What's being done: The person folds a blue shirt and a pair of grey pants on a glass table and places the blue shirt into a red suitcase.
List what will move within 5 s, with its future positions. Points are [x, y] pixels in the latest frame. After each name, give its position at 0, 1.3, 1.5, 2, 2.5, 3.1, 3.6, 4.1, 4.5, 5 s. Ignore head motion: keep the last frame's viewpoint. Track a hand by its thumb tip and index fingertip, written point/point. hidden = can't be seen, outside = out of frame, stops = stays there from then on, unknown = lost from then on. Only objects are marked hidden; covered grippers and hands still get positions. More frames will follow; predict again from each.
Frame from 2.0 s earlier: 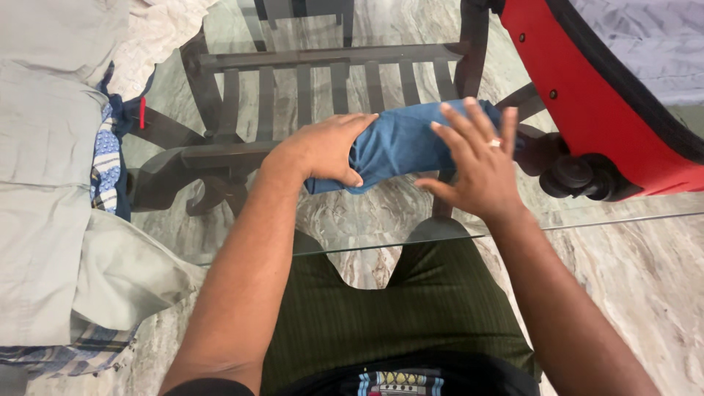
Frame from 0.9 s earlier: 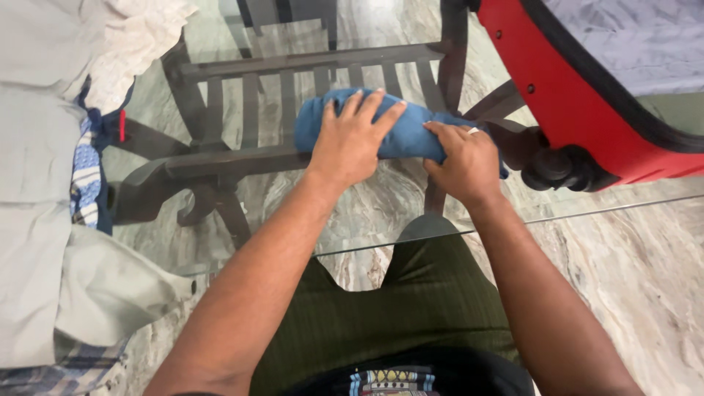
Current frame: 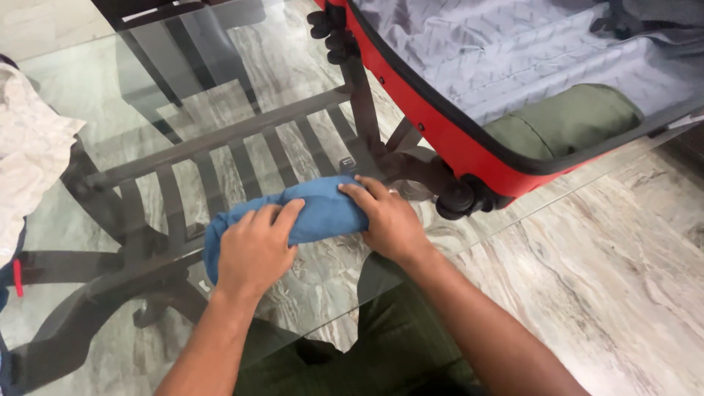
rolled blue shirt: [299, 217] [568, 5] [542, 53] [516, 99] [514, 108] [515, 112] [474, 105] stops
left hand: [291, 243]/[299, 203] [531, 15]/outside [519, 66]/[533, 44] [499, 123]/[509, 102] [492, 117]/[502, 117] [488, 112]/[507, 107] [439, 135]/[428, 104] [252, 196]/[213, 152] [160, 238]/[126, 217] [65, 265]/[45, 255]
right hand: [365, 227]/[342, 186] [618, 13]/outside [587, 57]/[595, 27] [561, 89]/[544, 83] [568, 108]/[546, 100] [559, 115]/[553, 103] [522, 90]/[524, 83] [321, 219]/[306, 163] [219, 230]/[222, 183] [225, 233]/[220, 191]

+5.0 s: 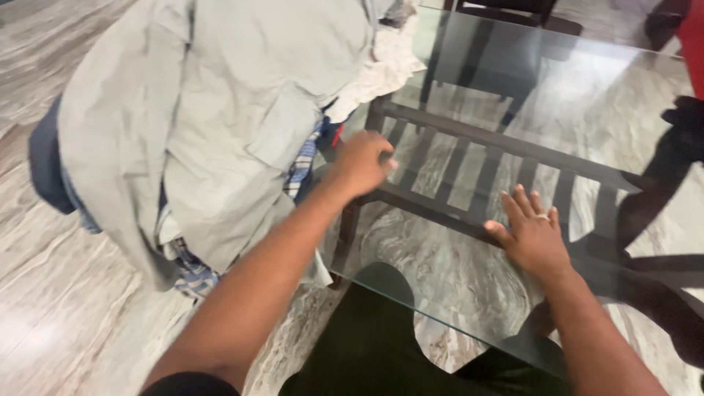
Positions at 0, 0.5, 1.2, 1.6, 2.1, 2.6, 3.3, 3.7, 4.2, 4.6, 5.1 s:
light grey cargo pants: [209, 126] [238, 126] [250, 130] [348, 151] [362, 186] [399, 193] [438, 187] [434, 187] [441, 195] [451, 189] [440, 196]
left hand: [391, 165]/[386, 151] [225, 92]/[218, 76] [318, 108]/[328, 102] [458, 220]/[469, 223] [489, 287]/[516, 270] [412, 185]/[412, 158] [513, 133]/[522, 71] [519, 187]/[533, 176] [473, 188]/[467, 154] [367, 183]/[345, 156] [419, 187]/[407, 153]
right hand: [488, 226]/[506, 192] [486, 230]/[504, 196] [491, 231]/[509, 197] [503, 223]/[510, 202] [502, 228]/[502, 226] [596, 217]/[597, 223] [550, 242]/[580, 216] [498, 365]/[524, 325] [589, 377]/[608, 378] [664, 386]/[664, 345] [514, 202]/[524, 173]

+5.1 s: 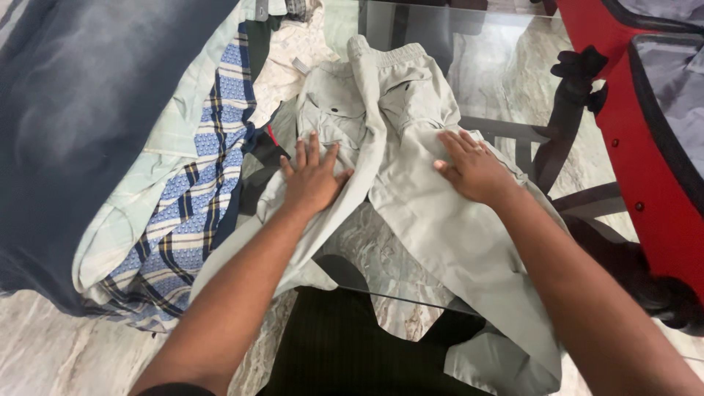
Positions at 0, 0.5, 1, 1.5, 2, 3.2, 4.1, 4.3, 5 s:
light grey cargo pants: [380, 176] [398, 168] [420, 162] [422, 162] [424, 161] [451, 162] [456, 171] [464, 174] [458, 184]
left hand: [352, 171]/[335, 141] [354, 173]/[335, 146] [355, 153]/[325, 129] [357, 154]/[336, 126] [326, 209]/[319, 179] [359, 204]/[354, 172] [356, 197]/[351, 175] [343, 177]/[341, 174] [351, 228]/[332, 225]
right hand: [438, 167]/[443, 138] [481, 163]/[502, 137] [511, 173]/[537, 151] [512, 174]/[537, 152] [469, 174]/[475, 148] [407, 144]/[423, 121] [377, 295]/[343, 270] [386, 315]/[364, 298] [415, 358]/[392, 337]

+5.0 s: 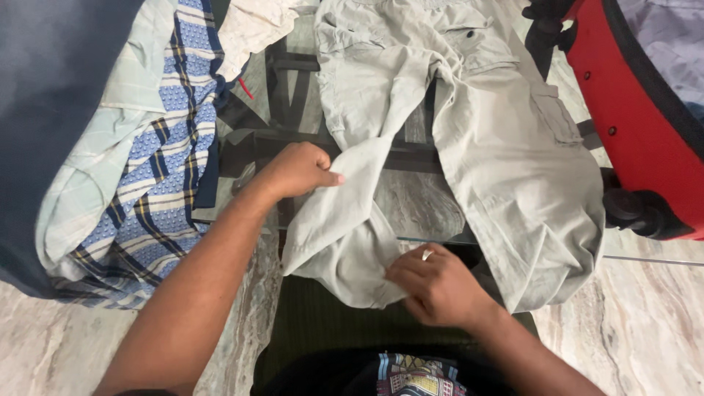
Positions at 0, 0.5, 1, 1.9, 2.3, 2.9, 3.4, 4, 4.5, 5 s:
left hand: [339, 181]/[318, 179] [371, 189]/[380, 176] [375, 205]/[371, 203] [387, 216]/[392, 188] [329, 294]/[336, 270] [393, 165]/[373, 131] [327, 127]/[318, 91] [352, 113]/[348, 99] [356, 107]/[349, 82] [363, 102]/[354, 74]
right hand: [412, 294]/[389, 276] [395, 267]/[369, 241] [422, 243]/[403, 225] [417, 179]/[412, 169] [454, 167]/[443, 162] [445, 150]/[451, 145] [444, 167]/[426, 160] [406, 188]/[407, 183] [402, 181]/[394, 163] [449, 150]/[431, 140]

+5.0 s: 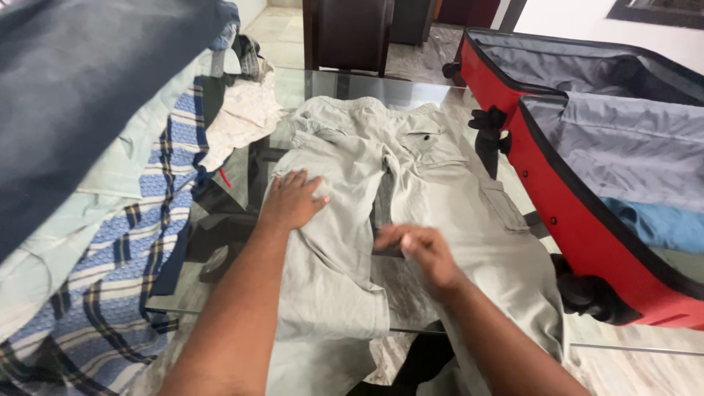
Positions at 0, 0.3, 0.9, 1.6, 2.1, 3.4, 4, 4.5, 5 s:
light grey cargo pants: [405, 215] [400, 217] [401, 222] [403, 217] [397, 212] [383, 215] [378, 213] stops
left hand: [327, 200]/[318, 176] [323, 198]/[311, 187] [319, 199]/[311, 188] [371, 185]/[353, 146] [426, 243]/[413, 200] [405, 220]/[403, 208] [426, 240]/[419, 210] [426, 247]/[420, 209] [426, 248]/[418, 211]
right hand: [401, 242]/[385, 234] [445, 223]/[443, 208] [430, 229]/[440, 204] [428, 226]/[440, 201] [426, 226]/[438, 201] [427, 247]/[429, 218] [421, 207]/[424, 185] [443, 205]/[448, 191] [461, 257]/[480, 225]

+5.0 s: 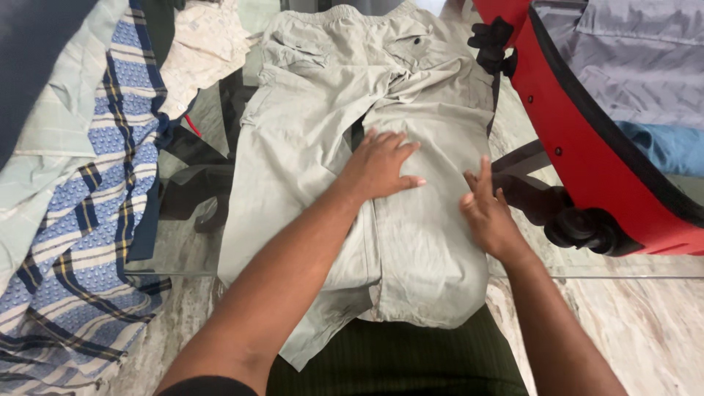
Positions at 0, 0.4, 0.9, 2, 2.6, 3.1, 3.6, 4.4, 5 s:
light grey cargo pants: [368, 148] [372, 149] [369, 139] [360, 129] [359, 119] [367, 111] [360, 115] [369, 122] [380, 127]
left hand: [424, 185]/[416, 144] [424, 177]/[413, 139] [424, 167]/[418, 126] [347, 84]/[325, 63] [347, 59]/[325, 41] [335, 54]/[318, 46] [329, 117]/[303, 89] [330, 114]/[299, 79] [326, 106]/[291, 70]
right hand: [462, 195]/[484, 159] [456, 155]/[468, 143] [419, 130]/[431, 110] [403, 110]/[421, 88] [401, 92]/[419, 72] [397, 85]/[417, 67] [394, 91]/[416, 68] [416, 127]/[429, 97] [413, 190]/[423, 145]

